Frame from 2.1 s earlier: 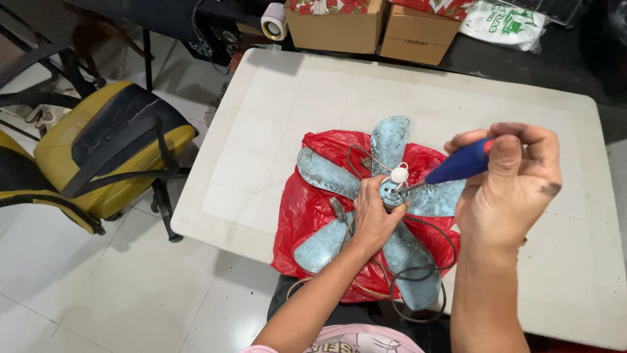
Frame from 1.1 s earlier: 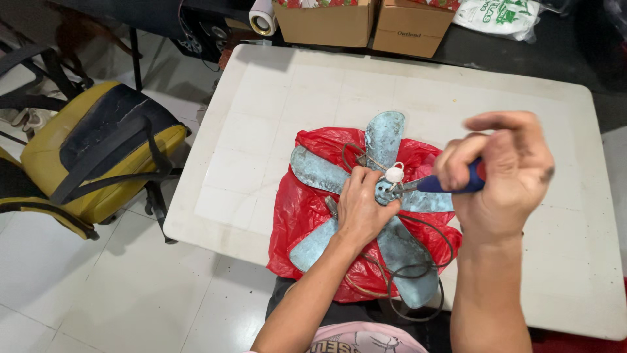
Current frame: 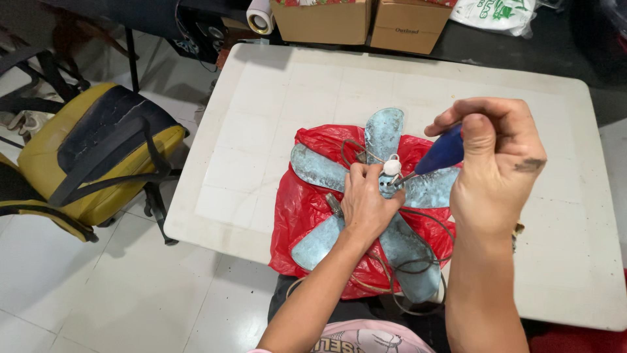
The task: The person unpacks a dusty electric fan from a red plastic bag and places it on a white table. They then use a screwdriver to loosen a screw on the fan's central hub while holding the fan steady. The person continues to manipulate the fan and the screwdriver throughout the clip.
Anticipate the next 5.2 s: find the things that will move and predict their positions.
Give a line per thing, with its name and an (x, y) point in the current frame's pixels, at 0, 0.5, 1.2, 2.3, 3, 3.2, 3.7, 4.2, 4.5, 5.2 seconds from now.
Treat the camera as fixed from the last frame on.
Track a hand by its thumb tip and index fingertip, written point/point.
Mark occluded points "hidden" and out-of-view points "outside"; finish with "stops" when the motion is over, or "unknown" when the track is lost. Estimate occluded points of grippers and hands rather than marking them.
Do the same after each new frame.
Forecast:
blue screwdriver with red cap: (438, 157) (426, 170) (433, 158) (433, 163) (439, 169) (437, 149) (421, 158) (421, 175) (419, 177) (423, 163)
left hand: (401, 194)/(383, 170) (399, 197)/(385, 170) (401, 195)/(383, 171) (397, 198)/(387, 169) (392, 199)/(377, 161) (394, 200)/(371, 164) (396, 198)/(380, 168) (393, 198)/(383, 168) (388, 197)/(378, 169) (388, 195)/(374, 167)
right hand: (470, 118)/(462, 116) (457, 102)/(441, 101) (473, 116)/(432, 102) (482, 132)/(424, 108) (450, 147)/(432, 130) (438, 125)/(459, 114) (418, 173)/(437, 143) (435, 204)/(416, 163) (438, 206)/(401, 157) (476, 185)/(445, 175)

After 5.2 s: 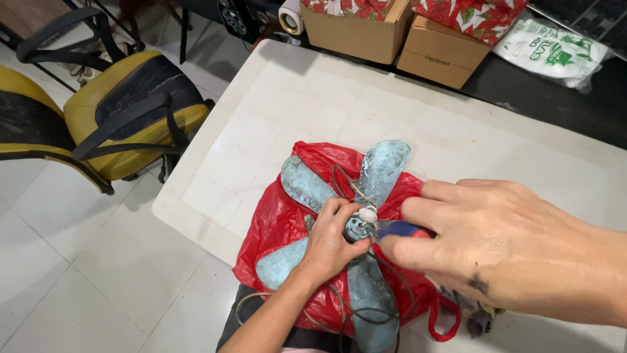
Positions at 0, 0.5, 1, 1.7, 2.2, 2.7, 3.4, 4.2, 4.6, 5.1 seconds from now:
dusty blue-bladed electric fan: (358, 231) (358, 231) (360, 231) (343, 224) (345, 220) (348, 217) (352, 222) (351, 222) (357, 226) (357, 225)
blue screwdriver with red cap: (395, 232) (390, 231) (381, 206) (377, 203) (393, 210) (378, 190) (374, 199) (407, 203) (388, 209) (408, 206)
left hand: (369, 241)/(361, 208) (367, 241)/(361, 207) (370, 246)/(363, 210) (372, 224)/(371, 217) (381, 230)/(378, 221) (383, 228)/(378, 191) (368, 237)/(363, 200) (378, 230)/(372, 209) (371, 249)/(370, 207) (370, 242)/(368, 205)
right hand: (445, 275)/(414, 253) (393, 259)/(369, 208) (376, 228)/(393, 194) (431, 129)/(432, 105) (394, 143)/(383, 115) (392, 217)/(371, 193) (426, 210)/(363, 187) (446, 155)/(446, 127) (410, 226)/(383, 184) (407, 214)/(432, 193)

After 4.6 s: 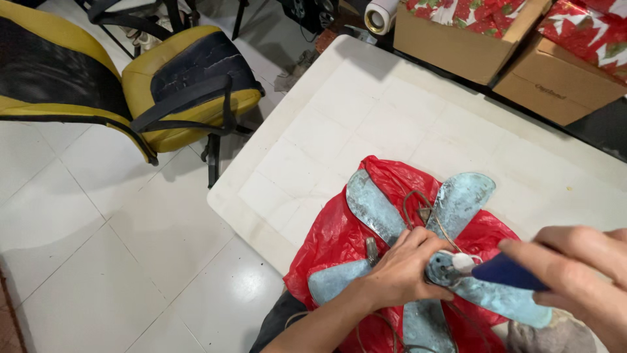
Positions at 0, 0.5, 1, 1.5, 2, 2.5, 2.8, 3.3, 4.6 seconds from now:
blue screwdriver with red cap: (500, 272) (523, 272) (515, 297) (528, 293) (525, 309) (519, 321) (540, 332) (525, 320) (518, 330)
left hand: (449, 299)/(454, 250) (448, 290)/(452, 249) (446, 288)/(457, 250) (451, 287)/(454, 244) (452, 287)/(455, 245) (452, 289)/(458, 246) (449, 287)/(456, 249) (449, 287)/(451, 246) (449, 288)/(441, 244)
right hand: (526, 299)/(501, 243) (518, 281)/(561, 267) (548, 331)/(525, 284) (529, 295)/(569, 265) (538, 331)/(524, 280) (544, 315)/(540, 290) (553, 350)/(528, 293) (529, 308)/(595, 321) outside/(509, 315)

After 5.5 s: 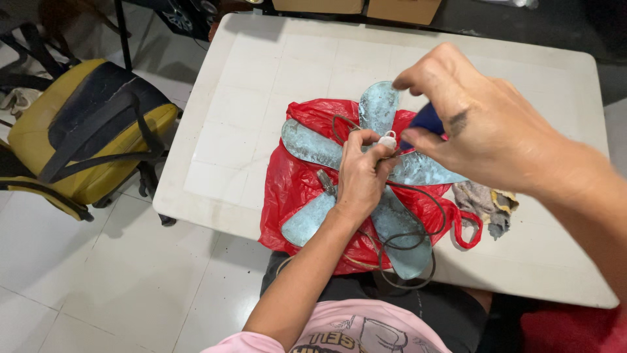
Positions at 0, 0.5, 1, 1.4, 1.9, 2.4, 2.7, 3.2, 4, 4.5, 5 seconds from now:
blue screwdriver with red cap: (421, 126) (438, 122) (437, 125) (433, 116) (441, 126) (438, 116) (411, 117) (422, 116) (420, 118) (405, 133) (429, 127)
left hand: (396, 160)/(393, 146) (399, 165)/(373, 139) (397, 176)/(390, 144) (397, 168)/(377, 140) (397, 175)/(386, 144) (395, 172)/(388, 141) (393, 174)/(392, 142) (396, 172)/(388, 143) (395, 170)/(385, 141) stops
right hand: (412, 133)/(409, 87) (427, 97)/(439, 95) (443, 103)/(426, 93) (449, 93)/(446, 85) (460, 89)/(452, 69) (517, 81)/(496, 77) (423, 88)/(413, 63) (458, 66)/(459, 69) (445, 81)/(455, 81) (436, 84)/(422, 70) (460, 69)/(457, 62)

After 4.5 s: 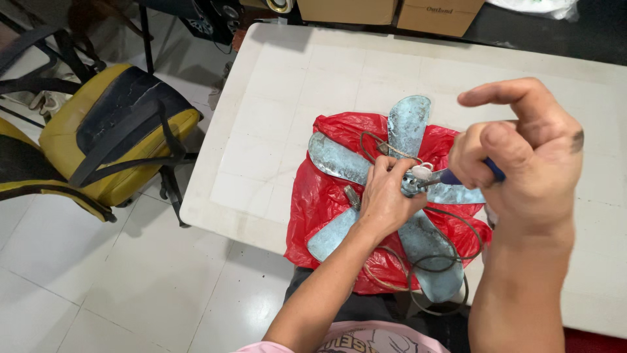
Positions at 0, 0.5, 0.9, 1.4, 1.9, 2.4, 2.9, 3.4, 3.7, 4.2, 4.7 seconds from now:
dusty blue-bladed electric fan: (409, 189) (408, 187) (406, 188) (400, 186) (389, 172) (377, 167) (380, 158) (339, 137) (336, 138) (410, 158) (421, 181)
blue screwdriver with red cap: (455, 176) hidden (509, 192) outside (574, 208) (550, 214) (518, 213) (530, 218) (525, 219) (526, 248) (559, 261)
left hand: (421, 197)/(417, 163) (420, 193)/(413, 161) (416, 198)/(415, 163) (402, 191)/(397, 162) (348, 175)/(346, 143) (322, 173)/(321, 141) (334, 143)/(322, 107) (274, 121)/(278, 103) (269, 129)/(275, 110) (374, 144)/(359, 111) (426, 181)/(412, 141)
right hand: (496, 130)/(474, 109) (517, 110)/(511, 99) (529, 172)/(473, 125) outside unknown

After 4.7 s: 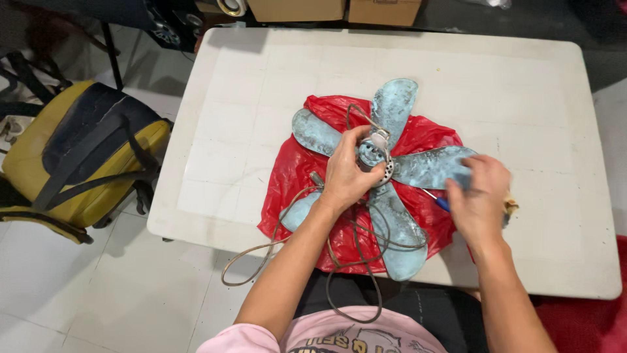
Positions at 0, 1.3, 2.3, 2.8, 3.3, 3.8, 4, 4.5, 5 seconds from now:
dusty blue-bladed electric fan: (377, 165) (380, 161) (370, 160) (370, 155) (343, 97) (353, 121) (363, 124) (369, 127) (358, 131)
left hand: (382, 165)/(365, 127) (399, 168)/(358, 137) (384, 173)/(367, 153) (386, 164)/(354, 137) (345, 94)/(342, 90) (350, 124)/(352, 107) (363, 134)/(364, 113) (374, 142)/(370, 119) (345, 153)/(349, 137)
right hand: (449, 185)/(465, 162) (413, 188)/(408, 155) (391, 191)/(394, 165) (387, 188)/(394, 156) (565, 71)/(599, 24) (404, 158)/(406, 135) (395, 163)/(396, 143) (402, 161)/(403, 160) (403, 170)/(403, 163)

